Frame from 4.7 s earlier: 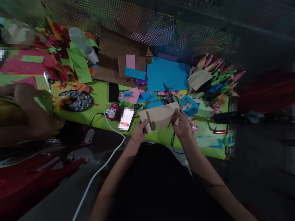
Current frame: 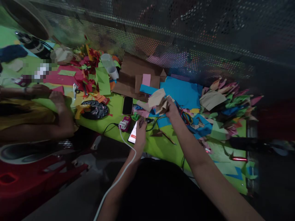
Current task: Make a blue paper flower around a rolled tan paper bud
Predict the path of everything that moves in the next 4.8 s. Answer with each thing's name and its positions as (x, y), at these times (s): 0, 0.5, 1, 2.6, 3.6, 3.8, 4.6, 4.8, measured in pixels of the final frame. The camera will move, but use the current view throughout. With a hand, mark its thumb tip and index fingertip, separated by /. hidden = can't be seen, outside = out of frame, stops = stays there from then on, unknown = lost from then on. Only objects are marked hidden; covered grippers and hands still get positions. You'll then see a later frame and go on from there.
left hand: (146, 122)/(144, 118) (151, 126)/(149, 124) (152, 130)/(151, 127) (162, 162)/(164, 152) (159, 154)/(159, 153) (158, 154)/(156, 153) (160, 157)/(162, 152) (159, 154)/(160, 152)

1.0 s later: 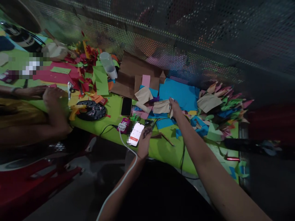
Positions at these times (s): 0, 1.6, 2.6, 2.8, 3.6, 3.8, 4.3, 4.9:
left hand: (152, 132)/(151, 129) (161, 164)/(163, 153) (158, 156)/(157, 155) (157, 156)/(155, 154) (159, 159)/(161, 154) (158, 156)/(159, 153) (156, 152)/(156, 151) (158, 153)/(157, 152)

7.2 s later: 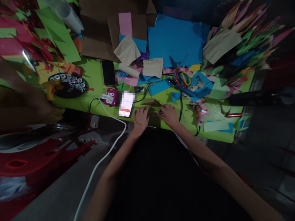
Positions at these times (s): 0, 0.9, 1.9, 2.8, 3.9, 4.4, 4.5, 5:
tan paper piece (bud core): (154, 112) (156, 116) (164, 110) (163, 111) (167, 116) (167, 119) stops
small brown paper cone: (150, 103) (150, 103) (149, 102) (156, 111) (159, 113) stops
left hand: (148, 115)/(149, 109) (150, 117)/(152, 116) (150, 105)/(149, 99) (159, 115)/(159, 107) (162, 116)/(162, 113) stops
right hand: (159, 113)/(159, 113) (162, 116)/(160, 116) (167, 110)/(166, 110) (167, 112)/(165, 113) (165, 116)/(162, 114) (165, 120)/(162, 118) (167, 118)/(164, 117) (165, 118)/(161, 116)

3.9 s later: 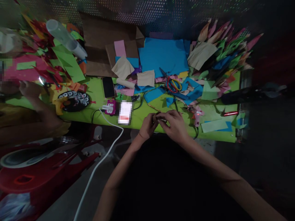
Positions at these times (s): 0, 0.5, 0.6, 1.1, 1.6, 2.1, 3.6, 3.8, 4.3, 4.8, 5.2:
right hand: (159, 119)/(156, 118) (160, 123)/(156, 122) (161, 121)/(158, 121) (160, 122)/(156, 120) (162, 118)/(159, 120) (156, 127)/(155, 122) (157, 129)/(155, 125) (156, 130)/(156, 128) (157, 128)/(154, 123) (155, 130)/(154, 125) (155, 131)/(153, 126)

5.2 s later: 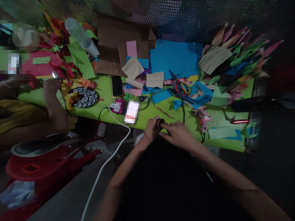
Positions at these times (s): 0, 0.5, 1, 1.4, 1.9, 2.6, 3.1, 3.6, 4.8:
tan paper piece (bud wrap): (155, 80) (155, 80) (155, 80) (155, 80) (155, 80) (161, 87) (163, 105) (163, 125) (165, 124)
small brown paper cone: (160, 123) (159, 123) (157, 120) (154, 117) (153, 115) stops
left hand: (163, 124)/(162, 124) (163, 124)/(160, 123) (160, 123)/(158, 120) (159, 121)/(156, 115) (150, 117)/(149, 110) (151, 116)/(148, 107) (160, 111)/(162, 110) (156, 131)/(152, 122) (157, 128)/(159, 126)
right hand: (161, 132)/(160, 128) (160, 131)/(158, 126) (158, 127)/(156, 123) (156, 122)/(154, 118) (160, 94)/(157, 90) (164, 90)/(165, 92) (164, 117)/(162, 117) (168, 132)/(164, 132) (172, 127)/(171, 125)

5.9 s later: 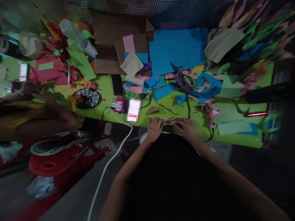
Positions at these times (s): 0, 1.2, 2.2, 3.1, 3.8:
tan paper piece (bud wrap): (169, 122) (169, 118) (170, 118) (168, 122) (170, 115)
left hand: (162, 124)/(163, 122) (162, 123)/(163, 120) (162, 120)/(163, 116) (162, 124)/(165, 121) (154, 116)/(153, 108)
right hand: (175, 124)/(174, 124) (173, 121)/(173, 122) (174, 120)/(174, 117) (172, 123)/(170, 121) (176, 119)/(174, 118)

